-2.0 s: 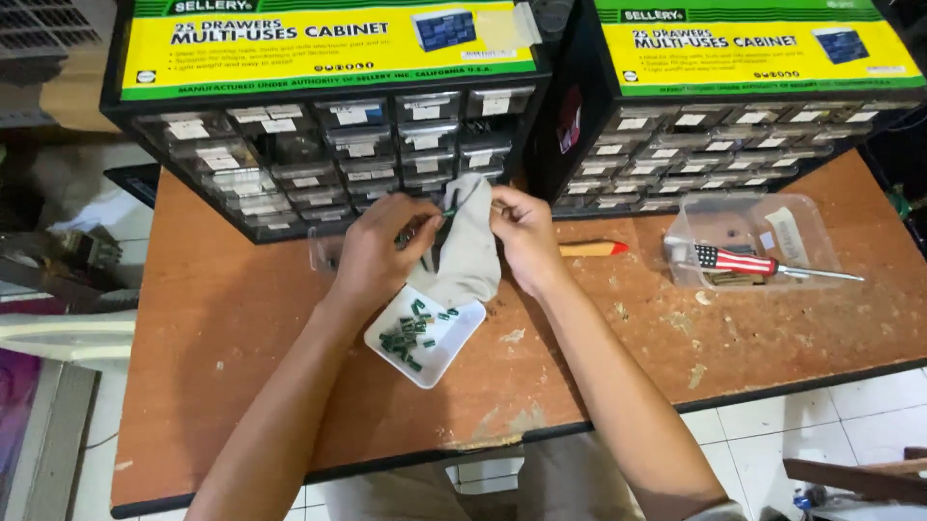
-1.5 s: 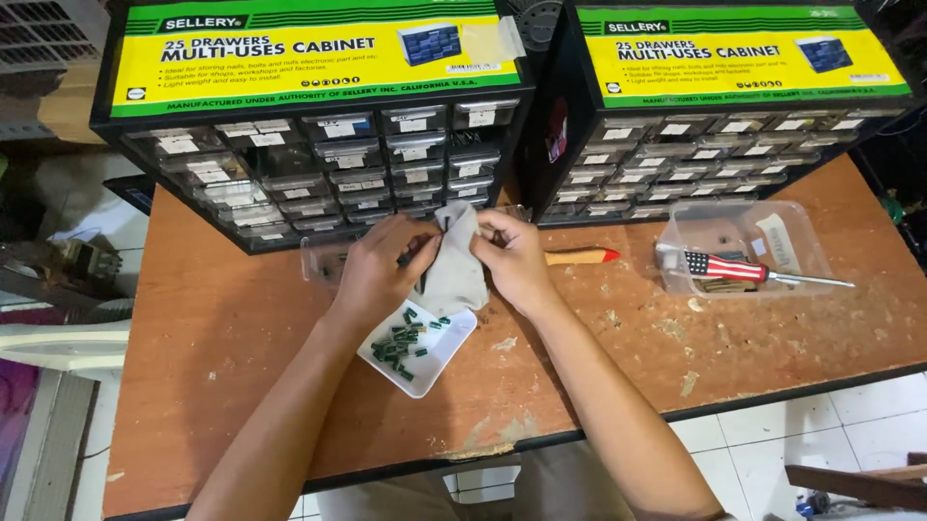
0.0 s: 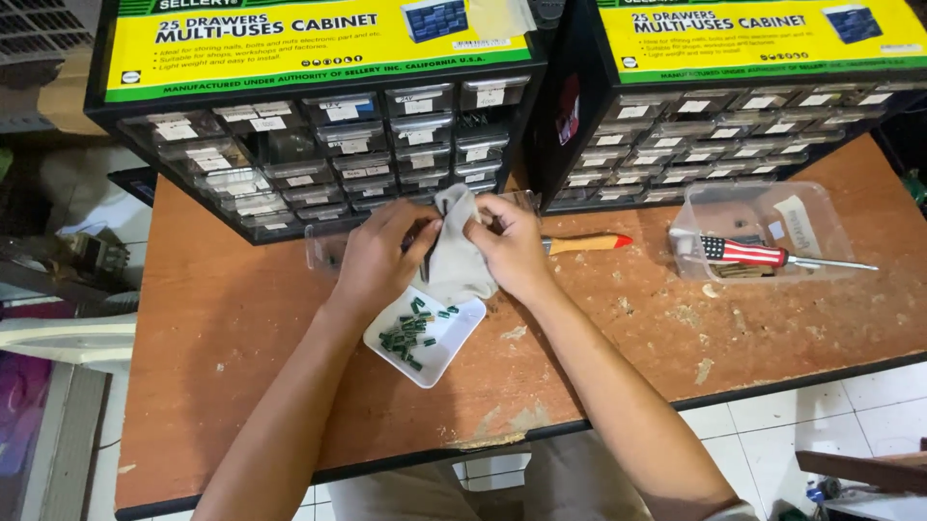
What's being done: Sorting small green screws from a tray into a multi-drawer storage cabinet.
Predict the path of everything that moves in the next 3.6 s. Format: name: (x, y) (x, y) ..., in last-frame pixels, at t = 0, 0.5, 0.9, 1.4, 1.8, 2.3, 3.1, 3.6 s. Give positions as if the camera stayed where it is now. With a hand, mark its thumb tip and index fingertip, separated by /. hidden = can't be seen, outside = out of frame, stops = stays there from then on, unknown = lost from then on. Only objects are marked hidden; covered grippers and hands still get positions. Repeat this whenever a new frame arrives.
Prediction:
small green component: hidden (435, 213) (437, 215) (440, 216) (440, 220) (442, 226) (447, 232) (446, 223)
right hand: (460, 222)/(453, 211) (453, 231)/(450, 219) (449, 238)/(448, 220) (460, 230)/(458, 213) (459, 226)/(456, 212) (466, 227)/(459, 211) (461, 232)/(450, 214) (456, 229)/(451, 224)

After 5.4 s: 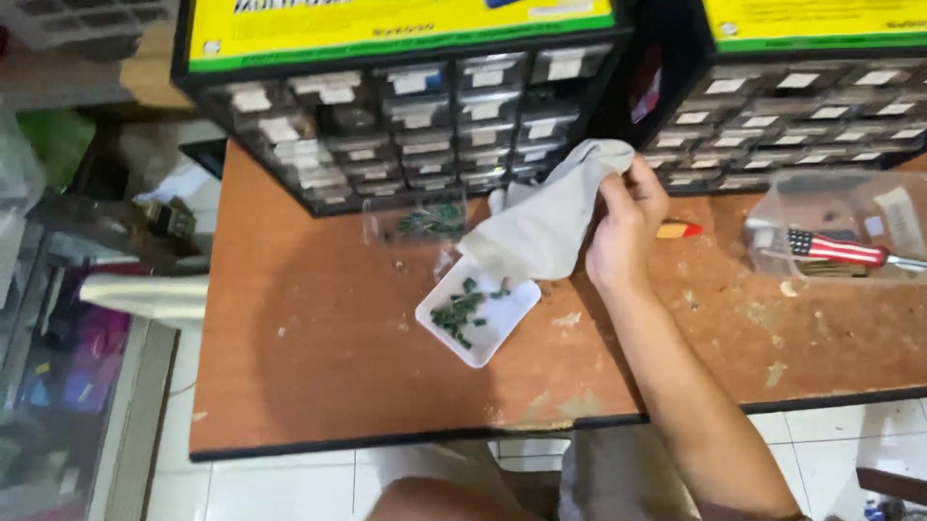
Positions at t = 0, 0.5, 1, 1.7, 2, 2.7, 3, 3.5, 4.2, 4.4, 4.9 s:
gray cloth: (545, 217) (527, 228) (527, 232) (527, 230) (526, 229) (527, 229) (526, 229) (523, 229) (510, 234) (508, 239) (513, 243)
bunch of green components with wire leads: hidden hidden hidden hidden hidden hidden (468, 282) (461, 270) (438, 226) (445, 222) (455, 237)
right hand: (599, 177)/(598, 164) (575, 198)/(572, 188) (567, 197)/(566, 192) (574, 193)/(576, 191) (573, 192)/(575, 190) (571, 189)/(572, 186) (570, 192)/(570, 189) (567, 196)/(565, 190) (524, 222)/(512, 201) (517, 226)/(503, 197) (490, 245)/(487, 202)

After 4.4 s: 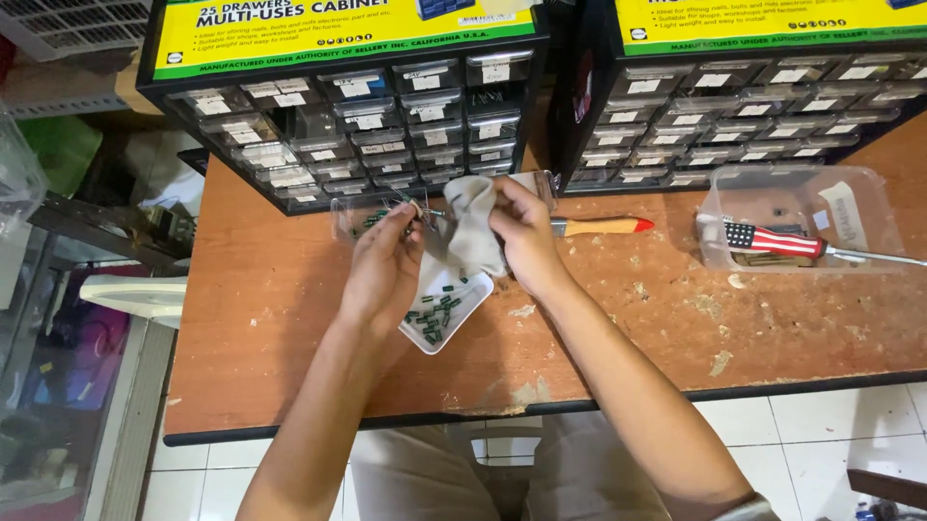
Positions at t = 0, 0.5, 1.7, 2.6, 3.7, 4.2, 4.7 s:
bunch of green components with wire leads: (413, 210) (423, 224) (419, 237) (429, 233) (379, 221) (351, 226) (226, 173)
left hand: (407, 214)/(416, 211) (417, 216)/(422, 218) (403, 228)/(424, 232) (414, 209)/(429, 216) (367, 196)/(376, 207) (343, 209)/(357, 202) (185, 119)/(219, 98)
right hand: (480, 214)/(467, 186) (452, 231)/(451, 190) (435, 274)/(430, 257) (434, 228)/(434, 228) (458, 229)/(464, 228) (462, 224)/(464, 222) (468, 221)/(466, 219)

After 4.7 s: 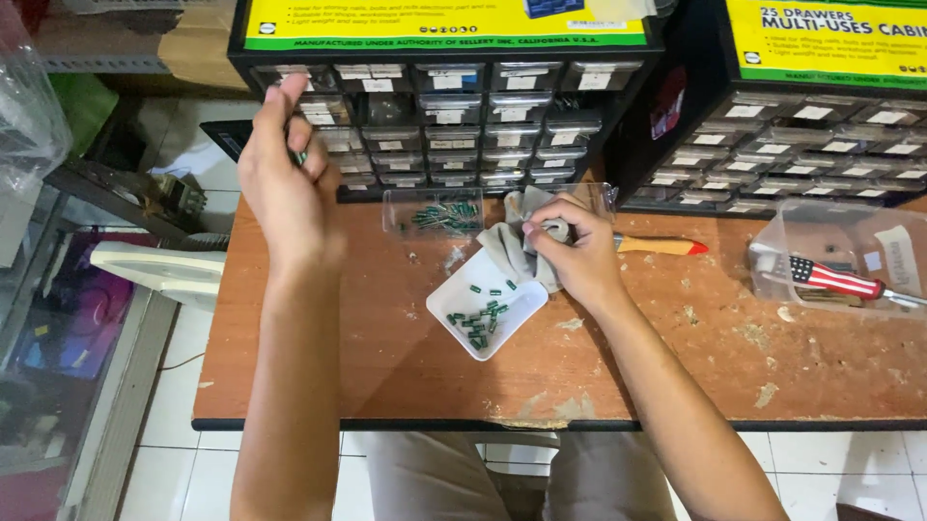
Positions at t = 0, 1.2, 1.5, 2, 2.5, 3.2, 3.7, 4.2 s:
bunch of green components with wire leads: (298, 155) (350, 157) (363, 158) (356, 177) (357, 208) hidden hidden hidden
clear drawer of dark mixed parts: (371, 77) (371, 77) (374, 79) (374, 98) (378, 106) (374, 78) stops
left hand: (271, 95)/(300, 76) (371, 140)/(386, 102) (351, 125)/(363, 76) (339, 134)/(356, 90) (348, 171)/(360, 133) (373, 142)/(393, 103) (448, 183)/(467, 144) (436, 174)/(469, 144)

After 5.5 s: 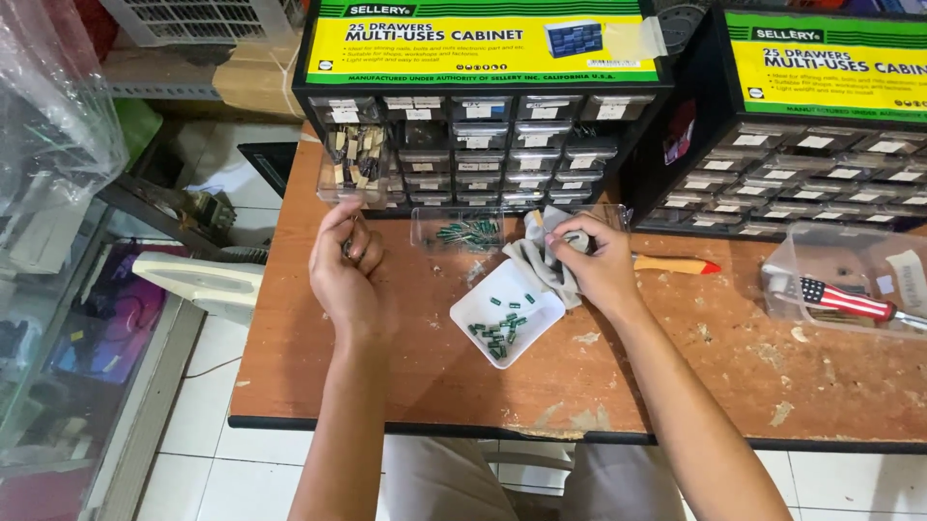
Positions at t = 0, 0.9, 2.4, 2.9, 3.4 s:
clear drawer of green components: (458, 230) (458, 230) (464, 251) (465, 253) (474, 247)
clear drawer of tan and black parts: (358, 164) (359, 142) stops
left hand: (349, 228)/(357, 202) (421, 239)/(449, 223) (449, 272)/(458, 272) (451, 269)/(463, 266) (500, 276)/(498, 265)
right hand: (547, 246)/(548, 239) (538, 267)/(541, 254) (537, 288)/(532, 278) (538, 270)/(534, 257) (530, 279)/(528, 267)

